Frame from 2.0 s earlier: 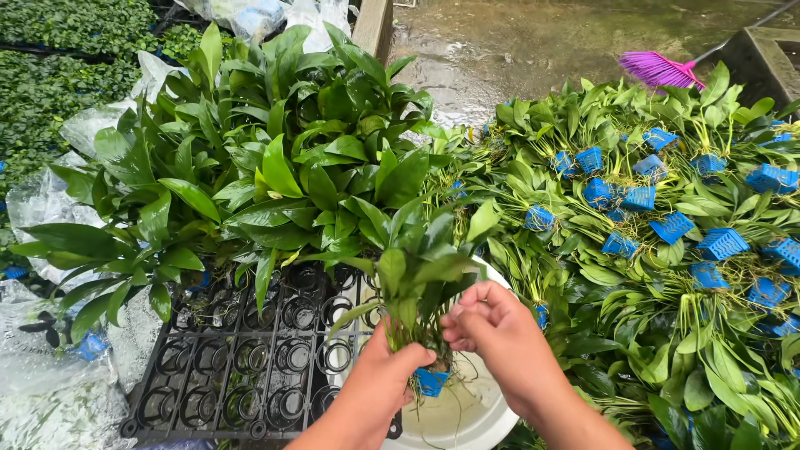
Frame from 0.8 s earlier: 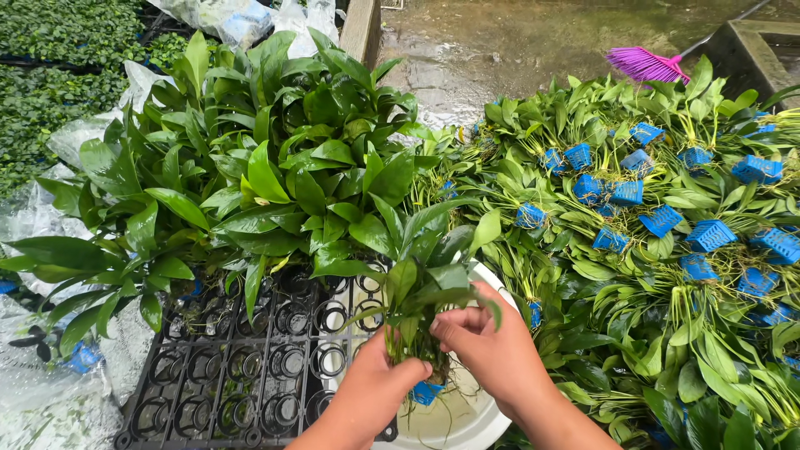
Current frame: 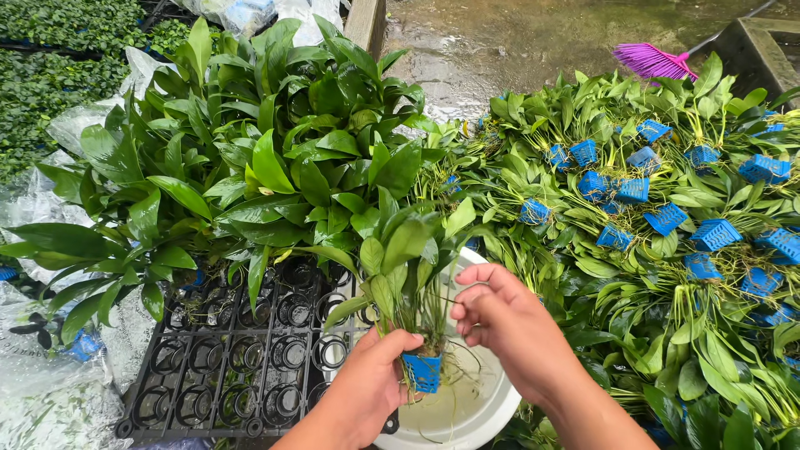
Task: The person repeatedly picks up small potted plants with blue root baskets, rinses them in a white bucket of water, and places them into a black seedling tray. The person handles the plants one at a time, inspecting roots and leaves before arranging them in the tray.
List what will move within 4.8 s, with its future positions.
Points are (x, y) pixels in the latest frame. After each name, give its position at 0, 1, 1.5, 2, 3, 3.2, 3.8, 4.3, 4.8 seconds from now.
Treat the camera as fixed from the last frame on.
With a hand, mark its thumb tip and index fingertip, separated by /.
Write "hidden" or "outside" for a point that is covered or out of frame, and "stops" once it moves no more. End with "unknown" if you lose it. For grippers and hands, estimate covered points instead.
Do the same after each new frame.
leafy plant in blue basket: (408, 285) (457, 303) (464, 311) (469, 310) (459, 316) (472, 321) (440, 329) stops
left hand: (419, 336)/(418, 318) (446, 355)/(428, 308) (439, 369)/(434, 326) (441, 365)/(446, 328) (444, 372)/(435, 324) (435, 382)/(437, 336) (438, 371)/(419, 350) (433, 381)/(408, 355) (440, 380)/(435, 379)
right hand: (467, 302)/(456, 285) (477, 315)/(513, 323) (506, 274)/(492, 267) (498, 284)/(491, 313) (481, 293)/(494, 299) (506, 266)/(492, 276) (443, 286)/(444, 299) (442, 290)/(443, 292) (466, 281)/(451, 297)

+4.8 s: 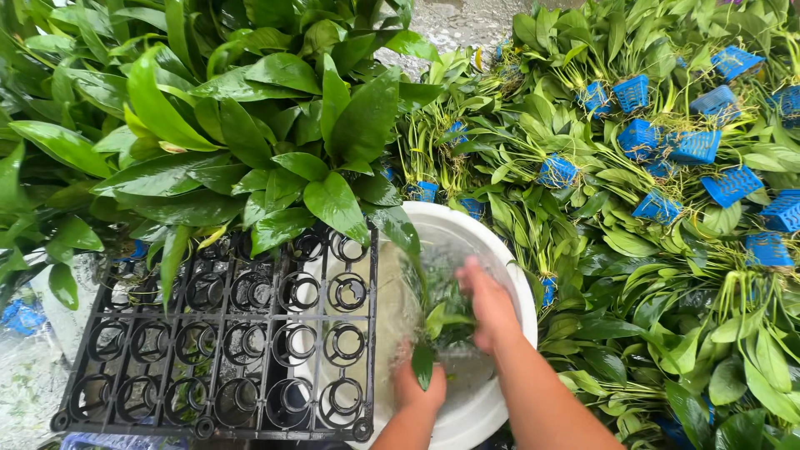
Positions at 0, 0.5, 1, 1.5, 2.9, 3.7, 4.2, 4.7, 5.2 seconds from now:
leafy plant in blue basket: (435, 312) (458, 326) (356, 338) (119, 247) (69, 224) (4, 234) (20, 217) outside (31, 224)
left hand: (435, 360)/(430, 357) (466, 369)/(437, 348) (381, 333)/(367, 301) (203, 276)/(199, 254) (167, 250)/(158, 259) (138, 246)/(150, 260) (139, 238)/(146, 244) (119, 239)/(129, 243) (163, 244)/(160, 247)
right hand: (470, 258)/(451, 273) (454, 243)/(452, 243) (488, 310)/(493, 315) (368, 292)/(368, 296) (192, 306)/(198, 251) (195, 332)/(202, 256) (200, 330)/(204, 257) (200, 328)/(205, 259) (205, 328)/(220, 258)

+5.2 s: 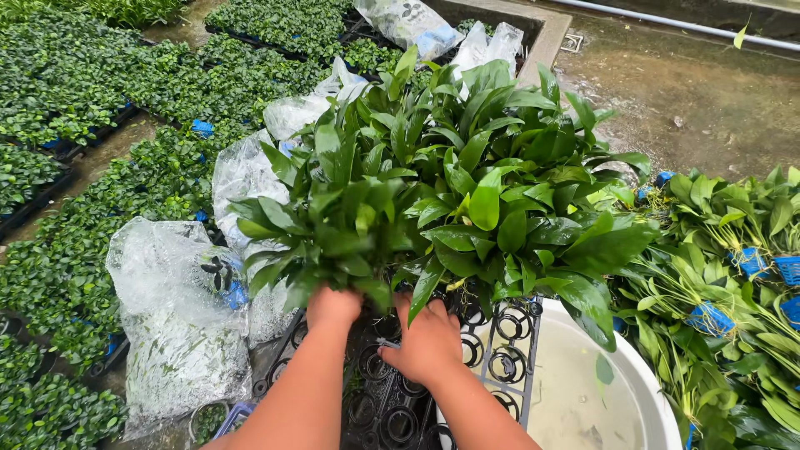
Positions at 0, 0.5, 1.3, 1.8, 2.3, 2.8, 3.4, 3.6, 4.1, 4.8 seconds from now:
leafy plant in blue basket: (344, 238) (361, 219) stops
leafy plant in blue basket: hidden hidden hidden (686, 350) (734, 324) (656, 387) (586, 328) (596, 333) (599, 332) (639, 365)
left hand: (372, 272)/(358, 272) (425, 293)/(418, 303) (665, 323)/(655, 321) (702, 356)/(674, 339) (677, 316)/(660, 315) outside/(605, 426) (622, 416)/(604, 394) (627, 420)/(615, 396) outside/(610, 394) outside/(590, 384)
right hand: (381, 349)/(404, 296) (399, 347)/(410, 308) (669, 345)/(673, 339) (681, 380)/(687, 368) (752, 348)/(740, 328) (671, 417)/(661, 398) (707, 429)/(677, 390) (707, 430)/(701, 387) (672, 446)/(650, 426) (640, 444)/outside

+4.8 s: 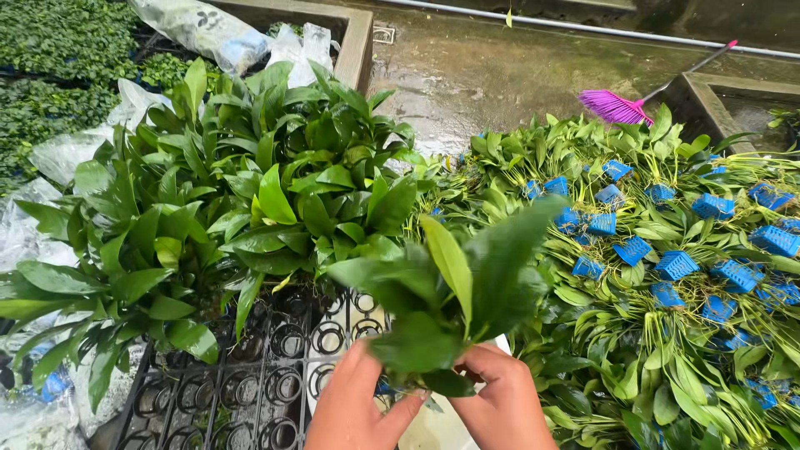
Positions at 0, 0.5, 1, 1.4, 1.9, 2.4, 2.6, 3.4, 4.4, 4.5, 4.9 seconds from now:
leafy plant in blue basket: (431, 306) (402, 289) (401, 293) (394, 293) (383, 288) (385, 296) (389, 300) (389, 288) (391, 282) (387, 280) (390, 299)
left hand: (420, 391)/(404, 336) (433, 390)/(425, 348) (435, 387)/(420, 341) (409, 364)/(419, 358) (406, 375)/(405, 344) (413, 366)/(402, 331) (389, 350)/(398, 331) (392, 347)/(374, 325) (376, 332)/(393, 329) (377, 332)/(393, 326) (376, 329)/(412, 340)
right hand: (439, 370)/(438, 376) (433, 362)/(432, 358) (438, 364)/(439, 371) (442, 357)/(443, 372) (429, 364)/(420, 361) (426, 366)/(426, 377) (421, 372)/(428, 387) (436, 372)/(430, 354) (441, 366)/(422, 341) (431, 366)/(417, 356) (430, 365)/(416, 352)

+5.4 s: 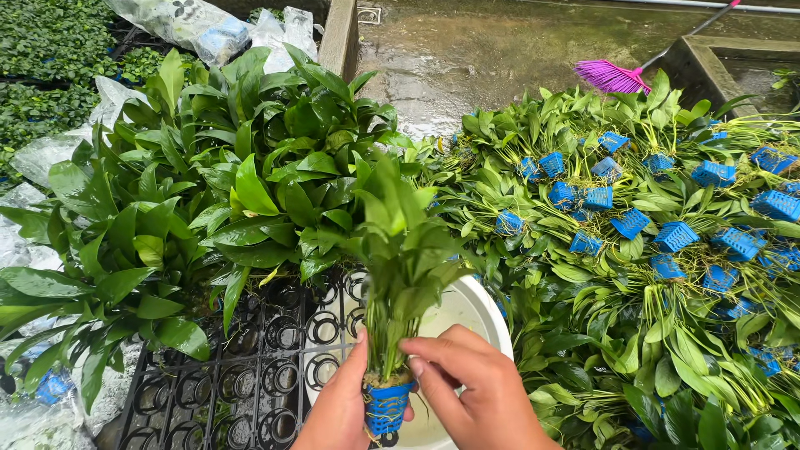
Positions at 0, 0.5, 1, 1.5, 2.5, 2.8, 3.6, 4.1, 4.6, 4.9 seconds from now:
leafy plant in blue basket: (398, 294) (412, 296) (413, 287) (399, 276) (417, 288) (411, 288) (423, 283) (418, 315) (434, 338) (448, 328)
left hand: (363, 324)/(409, 356) (370, 331)/(385, 332) (372, 326)/(379, 321) (371, 328)/(374, 315) (384, 347)/(384, 324) (383, 342)/(386, 330) (435, 325)/(433, 325) (434, 346)/(417, 354) (440, 384)/(429, 385) (446, 383)/(432, 363)
right hand: (417, 359)/(403, 344) (412, 365)/(414, 367) (424, 358)/(438, 362) (437, 362)/(396, 335) (408, 360)/(391, 346) (410, 348)/(409, 354) (465, 288)/(442, 298) (420, 335)/(426, 343) (437, 361)/(433, 362) (431, 318)/(426, 326)

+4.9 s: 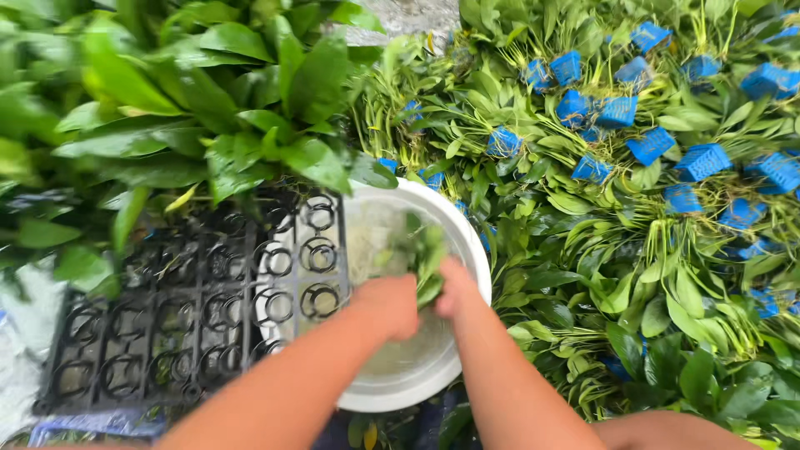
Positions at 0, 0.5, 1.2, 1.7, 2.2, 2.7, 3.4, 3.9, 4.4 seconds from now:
leafy plant in blue basket: (422, 260) (293, 253) (128, 183) (104, 155) (153, 169) (165, 179) hidden hidden hidden
leafy plant in blue basket: (492, 134) (492, 134) (492, 134) (492, 134) (492, 134) (492, 134) (492, 134) (492, 171) (451, 180)
left hand: (414, 318)/(402, 297) (257, 306)/(248, 263) (113, 237)/(100, 235) (105, 200)/(104, 190) (120, 207)/(127, 210) (315, 257)/(311, 265) (494, 157)/(504, 125) (483, 183)/(487, 173) (455, 237)/(449, 234)
right hand: (404, 249)/(400, 257) (363, 207)/(363, 205) (165, 249)/(205, 224) (130, 215)/(170, 199) (167, 239)/(181, 213) (340, 240)/(330, 220) (501, 165)/(510, 132) (491, 202)/(499, 180) (455, 228)/(460, 235)

